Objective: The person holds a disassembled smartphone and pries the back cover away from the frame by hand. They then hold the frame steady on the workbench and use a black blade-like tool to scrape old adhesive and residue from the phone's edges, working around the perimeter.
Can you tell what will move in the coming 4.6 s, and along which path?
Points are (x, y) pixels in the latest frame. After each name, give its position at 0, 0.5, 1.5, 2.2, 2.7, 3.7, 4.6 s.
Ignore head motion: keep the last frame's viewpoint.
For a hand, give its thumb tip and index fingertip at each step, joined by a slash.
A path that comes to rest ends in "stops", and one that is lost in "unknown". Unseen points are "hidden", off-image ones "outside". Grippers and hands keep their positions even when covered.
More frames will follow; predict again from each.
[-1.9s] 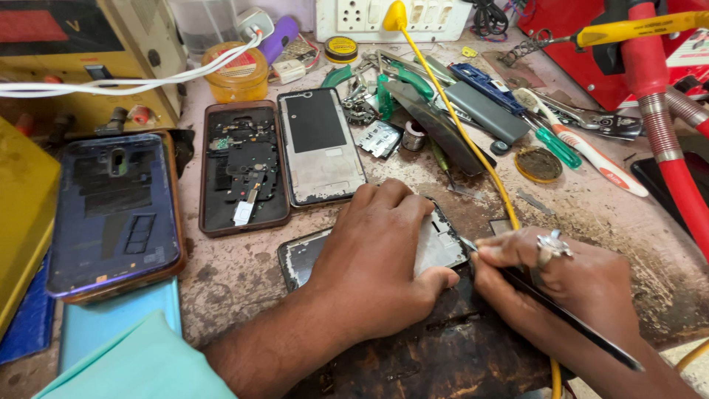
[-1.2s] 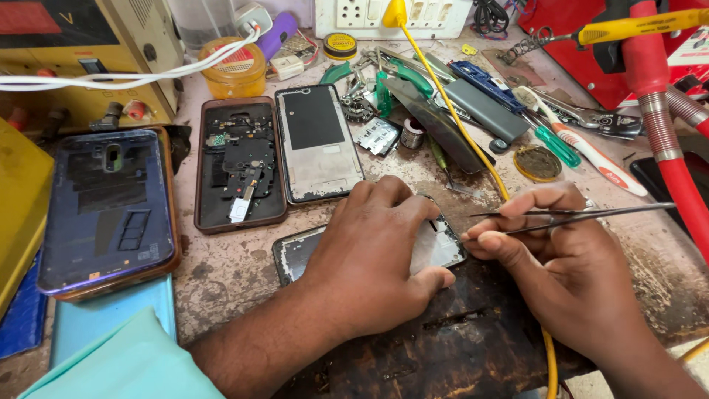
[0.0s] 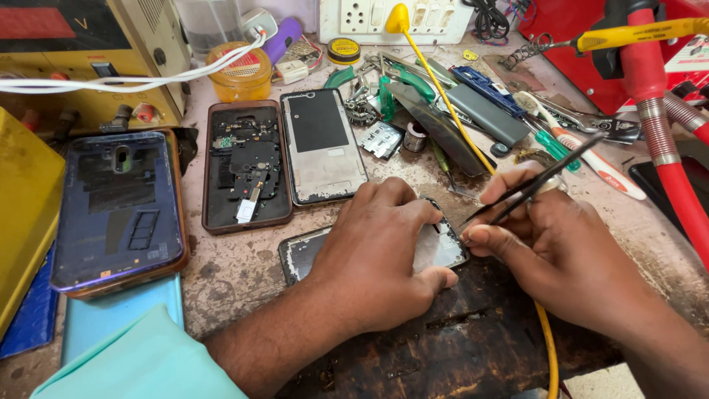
black blade-like tweezers: (534, 183) (535, 186) (541, 195) (543, 186) (536, 192) (536, 188) (546, 191)
right hand: (481, 235)/(491, 211) (485, 235)/(495, 209) (475, 232)/(486, 213) (488, 230)/(502, 201) (473, 233)/(484, 213) (474, 235)/(488, 213) (480, 231)/(491, 214)

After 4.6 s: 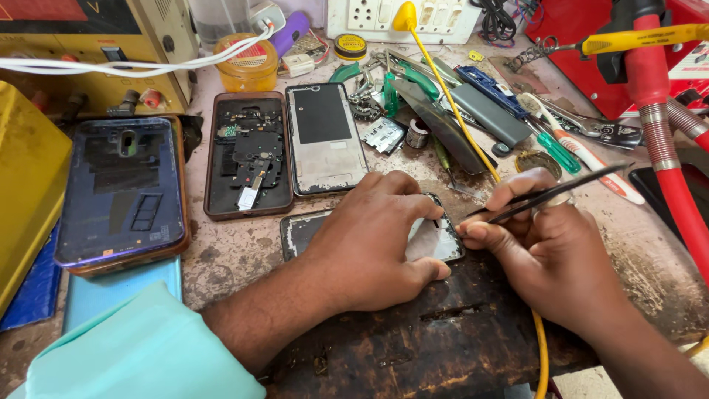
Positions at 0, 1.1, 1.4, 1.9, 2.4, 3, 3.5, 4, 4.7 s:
black blade-like tweezers: (546, 193) (528, 183) (527, 180) (526, 178) (541, 177) (526, 181) (540, 180) (538, 186) (547, 184)
right hand: (479, 230)/(490, 214) (468, 226)/(483, 208) (469, 226)/(483, 210) (467, 219)/(484, 203) (481, 224)/(500, 196) (470, 229)/(487, 207) (478, 227)/(495, 203) (474, 227)/(489, 207) (473, 222)/(495, 199)

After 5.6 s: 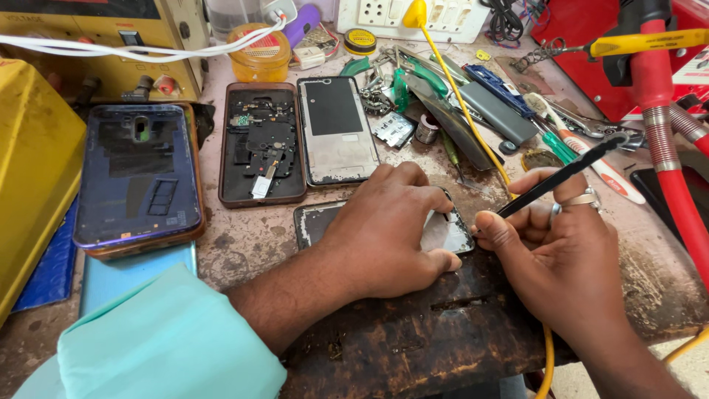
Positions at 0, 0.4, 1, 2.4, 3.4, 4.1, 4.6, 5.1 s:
black blade-like tweezers: (557, 178) (543, 165) (553, 180) (519, 185) (553, 174) (528, 180) (528, 174) (510, 163)
left hand: (452, 267)/(445, 207) (452, 264)/(442, 211) (457, 264)/(447, 208) (450, 262)/(441, 213) (454, 266)/(431, 197) stops
right hand: (489, 221)/(518, 192) (477, 204)/(510, 180) (487, 215)/(506, 198) (469, 208)/(482, 185) (487, 216)/(506, 187) (482, 216)/(494, 198) (470, 216)/(487, 195) (463, 197)/(478, 178)

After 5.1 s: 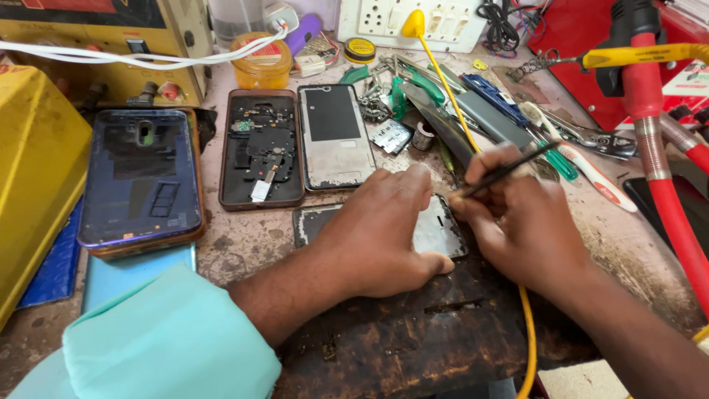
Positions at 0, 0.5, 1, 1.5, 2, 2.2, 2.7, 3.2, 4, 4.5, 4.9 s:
black blade-like tweezers: (506, 170) (498, 152) (493, 150) (494, 150) (499, 157) (501, 155) (499, 154) (490, 149) (497, 146) (478, 131) (457, 122)
left hand: (445, 267)/(424, 203) (446, 270)/(425, 203) (443, 272)/(420, 206) (439, 272)/(417, 204) (436, 273)/(417, 195) (436, 273)/(420, 187) (437, 272)/(419, 179) (437, 271)/(417, 183) (443, 270)/(421, 186) stops
right hand: (460, 203)/(475, 184) (463, 195)/(474, 174) (449, 190)/(463, 164) (447, 189)/(461, 165) (452, 191)/(466, 165) (452, 190)/(467, 164) (451, 191)/(463, 165) (445, 190)/(460, 165) (451, 187)/(464, 159) (445, 188)/(456, 152) (435, 185)/(437, 145)

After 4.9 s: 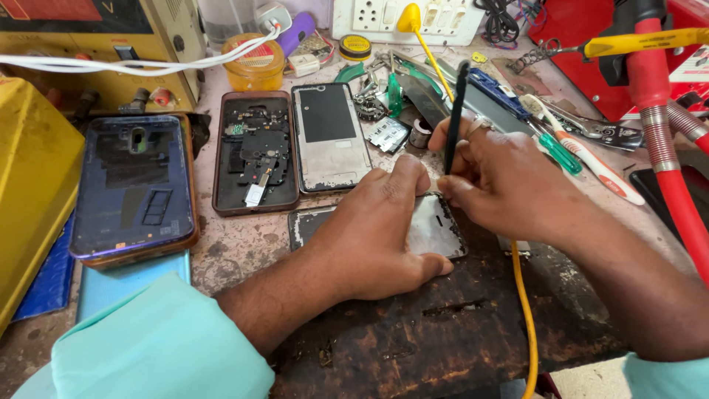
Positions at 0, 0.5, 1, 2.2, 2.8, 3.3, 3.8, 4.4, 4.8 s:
silver and black phone frame: (378, 234) (379, 233) (378, 233) (376, 234) (363, 236) (358, 241) stops
black blade-like tweezers: (455, 117) (428, 122) (439, 120) (494, 143) (557, 109) (539, 115) (544, 112) (535, 116) (530, 119)
left hand: (443, 267)/(418, 189) (443, 268)/(418, 190) (445, 266)/(421, 187) (441, 270)/(427, 192) (448, 243)/(426, 196) (434, 219)/(422, 203) (420, 221)/(423, 215) (419, 198)/(423, 187) (411, 226)/(415, 213)
right hand: (435, 183)/(436, 142) (431, 182)/(450, 166) (436, 183)/(432, 147) (465, 201)/(460, 158) (485, 156)/(504, 118) (471, 167)/(489, 127) (475, 162)/(493, 124) (468, 170)/(486, 132) (466, 173)/(482, 134)

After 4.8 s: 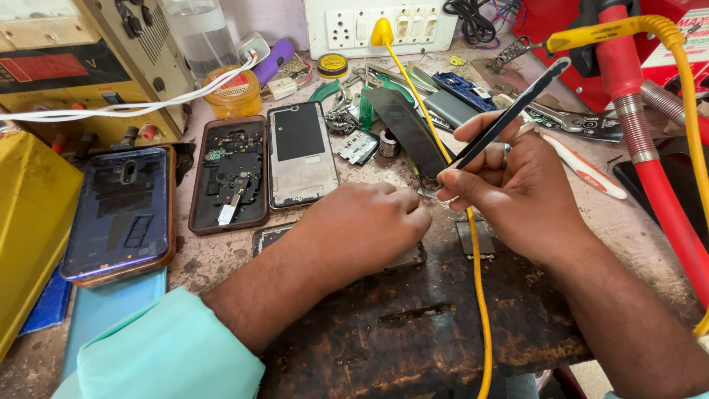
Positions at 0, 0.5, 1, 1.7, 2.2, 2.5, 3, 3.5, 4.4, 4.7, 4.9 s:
silver and black phone frame: (339, 248) (339, 248) (339, 248) (339, 248) (344, 258) (348, 264) (352, 267) (352, 267) (365, 263) (371, 260) (372, 259)
black blade-like tweezers: (507, 119) (498, 122) (499, 123) (489, 128) (486, 129) (487, 130) (484, 136) (487, 150) (524, 217) (514, 240) (516, 235)
left hand: (399, 233)/(402, 220) (396, 224)/(403, 209) (390, 202)/(391, 190) (399, 227)/(400, 219) (394, 221)/(404, 209) (401, 211)/(404, 203) (401, 224)/(408, 213) (405, 216)/(411, 201) (435, 276)/(401, 217) (433, 271)/(407, 223) (435, 276)/(406, 230)
right hand: (449, 177)/(462, 137) (444, 180)/(456, 141) (446, 182)/(457, 142) (442, 188)/(449, 149) (440, 190)/(447, 152) (442, 189)/(449, 154) (443, 196)/(450, 162) (438, 207)/(451, 183) (462, 230)/(462, 218) (454, 230)/(458, 216) (451, 231)/(452, 217)

